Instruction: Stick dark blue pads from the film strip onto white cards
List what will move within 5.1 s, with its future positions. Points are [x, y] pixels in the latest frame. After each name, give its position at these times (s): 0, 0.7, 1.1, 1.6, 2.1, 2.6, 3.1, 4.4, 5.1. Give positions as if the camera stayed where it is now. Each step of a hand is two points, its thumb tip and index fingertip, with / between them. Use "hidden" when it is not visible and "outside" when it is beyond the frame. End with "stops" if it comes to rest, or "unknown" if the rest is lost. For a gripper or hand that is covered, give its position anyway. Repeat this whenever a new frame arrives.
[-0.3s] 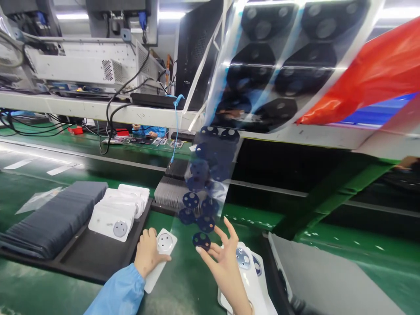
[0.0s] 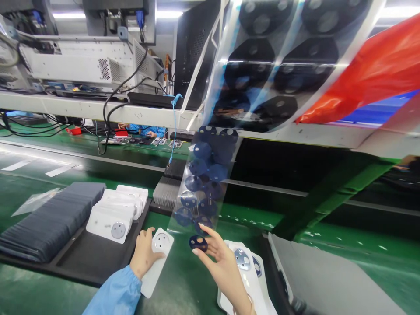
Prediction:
white card: [155, 262] [156, 243] [171, 252] [122, 223] [190, 273] [190, 281] stops
dark blue pad: [198, 244] [202, 242] [201, 249] [192, 267] [199, 252] [196, 255] stops
left hand: [161, 253]/[156, 231] [163, 221]/[167, 222] [182, 234]/[180, 237] [129, 223]/[125, 214] [194, 245]/[187, 229] [188, 250]/[186, 235] [188, 251]/[186, 235] [188, 251]/[187, 236] [193, 254]/[187, 235]
right hand: [196, 248]/[199, 227] [204, 244]/[200, 246] [206, 254]/[198, 251] [198, 260]/[203, 243] [204, 250]/[205, 247] [198, 251]/[203, 246] [199, 251]/[203, 246] [200, 251]/[203, 247] [199, 254]/[201, 249]

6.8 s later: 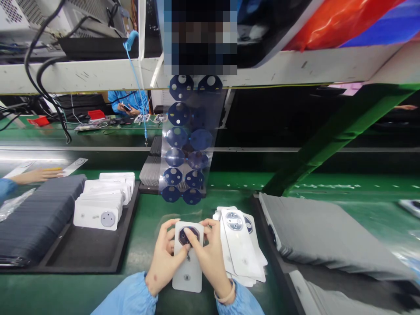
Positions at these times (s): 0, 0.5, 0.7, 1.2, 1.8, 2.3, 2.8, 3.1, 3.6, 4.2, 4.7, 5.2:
white card: [188, 256] [227, 248] [230, 244] stops
dark blue pad: [189, 236] [230, 220] stops
white card: [96, 216] [96, 216] [93, 221] [95, 217] [98, 219] [156, 211] [165, 237] [165, 248] [175, 252] [180, 244] [178, 241] [172, 239]
dark blue pad: [171, 194] [171, 194] [171, 194] [171, 194] [171, 194] [171, 194] [168, 224] [171, 228] [180, 233] [180, 228] [177, 231] [172, 235]
dark blue pad: [192, 197] [192, 197] [192, 197] [192, 197] [192, 197] [193, 202] [186, 228] [187, 232] hidden hidden hidden hidden
clear film strip with pads: [188, 153] [188, 153] [188, 153] [188, 153] [188, 153] [190, 156] [194, 167] [186, 161] [193, 162] [194, 158] [199, 160] [192, 161]
left hand: [190, 243]/[177, 223] [141, 225]/[137, 211] [108, 229]/[108, 216] [101, 226]/[101, 213] [97, 205]/[97, 201] [149, 196]/[155, 191] [157, 210]/[168, 218] [170, 217]/[173, 226] [174, 222]/[180, 233] [175, 223]/[176, 226] [174, 223]/[172, 226] [169, 218]/[169, 222]
right hand: [189, 229]/[200, 226] [233, 211]/[235, 210] [239, 212]/[240, 210] [238, 213]/[247, 202] [232, 216]/[236, 204] [189, 207]/[197, 203] [181, 228]/[186, 223] [178, 230]/[182, 211] [180, 230]/[180, 233] [183, 230]/[177, 222] [183, 238]/[174, 232] [181, 239]/[171, 238]

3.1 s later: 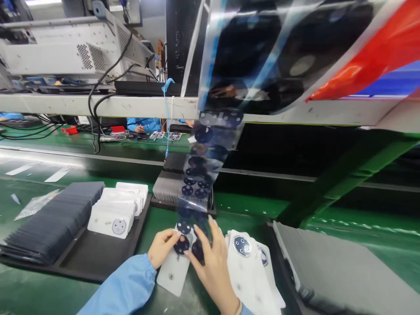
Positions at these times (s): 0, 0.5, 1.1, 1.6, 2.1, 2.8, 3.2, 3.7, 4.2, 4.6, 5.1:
white card: [175, 264] [185, 270] [191, 263] [188, 258] [182, 256] [177, 250] [153, 219] [190, 261] [192, 260] stops
dark blue pad: [182, 244] [191, 250] [192, 245] [189, 248] [183, 251] [183, 254] [200, 242] stops
dark blue pad: [199, 251] hidden hidden hidden hidden hidden [204, 288] stops
clear film strip with pads: [202, 179] [209, 181] [211, 177] [214, 180] [207, 180] [207, 182] [210, 191] stops
left hand: [183, 232]/[184, 242] [187, 238]/[192, 250] [188, 239]/[188, 243] [187, 239]/[184, 241] [181, 234]/[180, 237] [180, 231]/[177, 233] [150, 217]/[149, 212] [187, 244]/[187, 233] [189, 245]/[186, 229] stops
right hand: [190, 247]/[195, 228] [192, 247]/[192, 250] [195, 247]/[190, 238] [194, 256]/[188, 247] [192, 257]/[184, 254] [188, 256]/[185, 256] [199, 247]/[204, 249] [201, 244]/[206, 244] stops

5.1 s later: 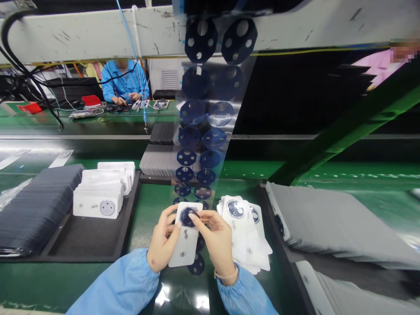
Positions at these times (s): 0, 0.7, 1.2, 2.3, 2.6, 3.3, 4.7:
white card: [186, 234] [189, 238] [189, 241] [241, 233] [246, 233] stops
dark blue pad: [189, 217] [189, 219] [188, 219] [242, 212] stops
white card: [95, 206] [95, 206] [95, 206] [92, 206] [89, 201] [160, 264] [156, 248]
dark blue pad: [196, 264] [196, 264] [196, 264] [196, 264] [196, 264] [196, 264] [184, 258]
clear film strip with pads: [198, 160] [198, 160] [198, 160] [198, 160] [198, 160] [199, 158] [188, 156]
left hand: [181, 222]/[178, 206] [184, 225]/[173, 214] [187, 224]/[174, 210] [110, 208]/[99, 198] [99, 193]/[97, 192] [173, 235]/[176, 229] [169, 210]/[170, 217]
right hand: [192, 215]/[197, 215] [188, 219]/[207, 205] [197, 213]/[193, 211] [238, 203]/[247, 190] [200, 248]/[198, 236] [204, 220]/[207, 212] [180, 254]/[186, 253]

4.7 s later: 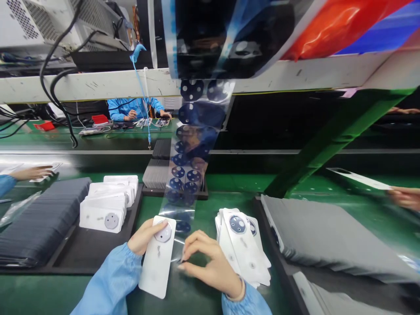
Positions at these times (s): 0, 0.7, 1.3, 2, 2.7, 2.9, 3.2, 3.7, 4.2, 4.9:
white card: [158, 256] [185, 257] [186, 256] [186, 254] [186, 255] [186, 255] [186, 256] [186, 257] [186, 255] [187, 250]
dark blue pad: [183, 261] [182, 235] [182, 233] [184, 233] [183, 233] [184, 234] [184, 233] [184, 234] [184, 234] [180, 229]
left hand: [171, 220]/[171, 227] [179, 224]/[187, 226] [179, 227]/[188, 229] [180, 227]/[188, 227] [180, 227]/[188, 229] [179, 226]/[189, 229] [180, 227]/[188, 228] [180, 226]/[189, 229] [182, 230]/[190, 228] [185, 235]/[182, 222]
right hand: [180, 261]/[186, 260] [185, 238]/[190, 234] [185, 234]/[191, 232] [186, 234]/[191, 231] [185, 234]/[191, 231] [186, 234]/[191, 231] [185, 234]/[191, 231] [185, 234]/[191, 231] [186, 234]/[191, 231] [188, 231]/[191, 227]

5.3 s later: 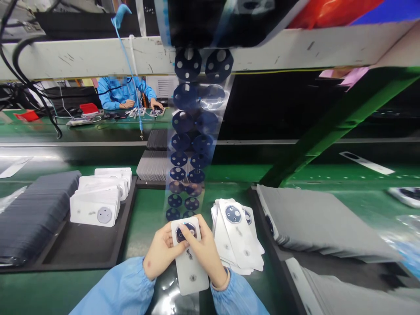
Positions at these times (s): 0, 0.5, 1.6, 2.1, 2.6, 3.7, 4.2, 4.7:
white card: [190, 255] hidden [242, 237] stops
dark blue pad: [186, 234] hidden [238, 217] stops
white card: [93, 213] [93, 213] [91, 228] [146, 244] [140, 247] [181, 245] stops
dark blue pad: hidden [170, 234] [170, 234] [176, 235] [179, 229] [183, 227] stops
left hand: [194, 243]/[189, 226] [138, 210]/[142, 196] [98, 198]/[100, 198] [171, 227]/[177, 226] [164, 226]/[175, 218] [175, 227]/[172, 218] stops

